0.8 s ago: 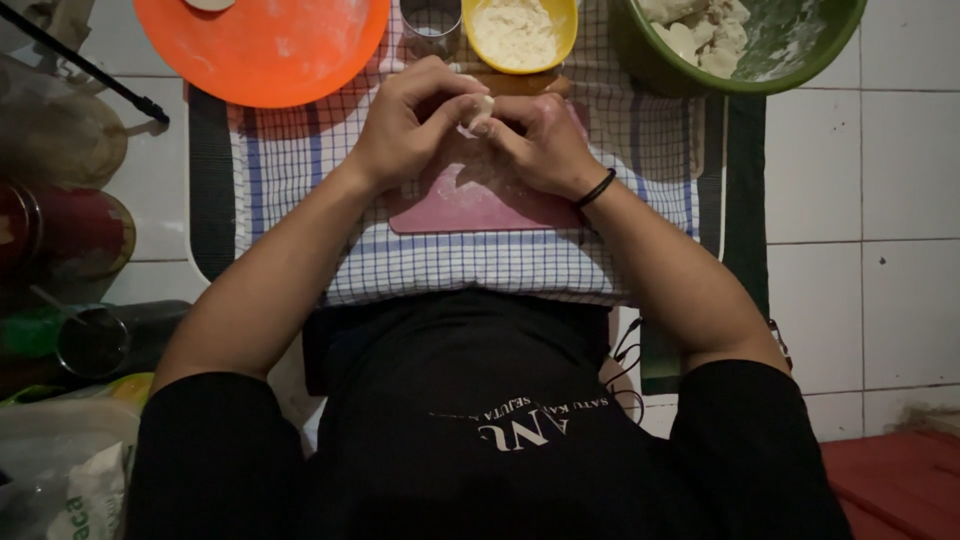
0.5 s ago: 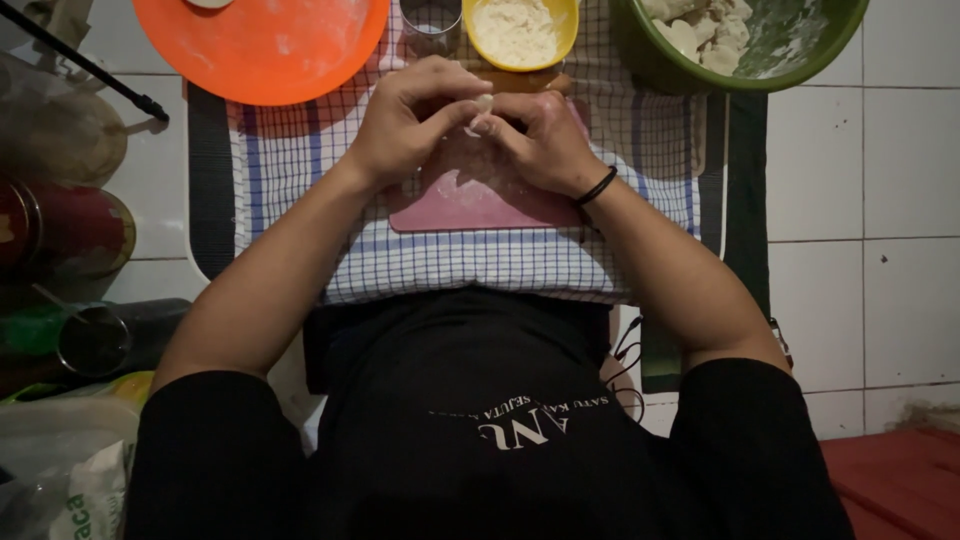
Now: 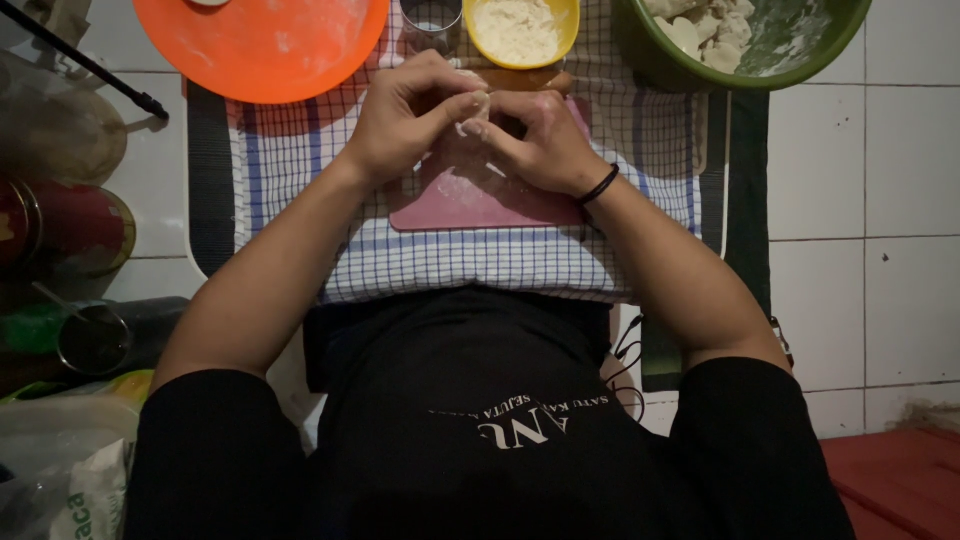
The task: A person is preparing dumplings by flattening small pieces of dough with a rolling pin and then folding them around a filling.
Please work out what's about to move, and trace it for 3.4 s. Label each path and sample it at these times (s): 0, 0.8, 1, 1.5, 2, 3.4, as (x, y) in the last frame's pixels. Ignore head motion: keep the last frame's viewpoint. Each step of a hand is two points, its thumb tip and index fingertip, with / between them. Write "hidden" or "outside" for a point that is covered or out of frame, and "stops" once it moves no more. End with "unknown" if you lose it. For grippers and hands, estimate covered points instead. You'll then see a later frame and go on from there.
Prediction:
left hand: (476, 105)/(483, 93) (479, 108)/(484, 97) (476, 104)/(478, 92) (467, 94)/(477, 78) (468, 102)/(470, 73) (481, 126)/(484, 106)

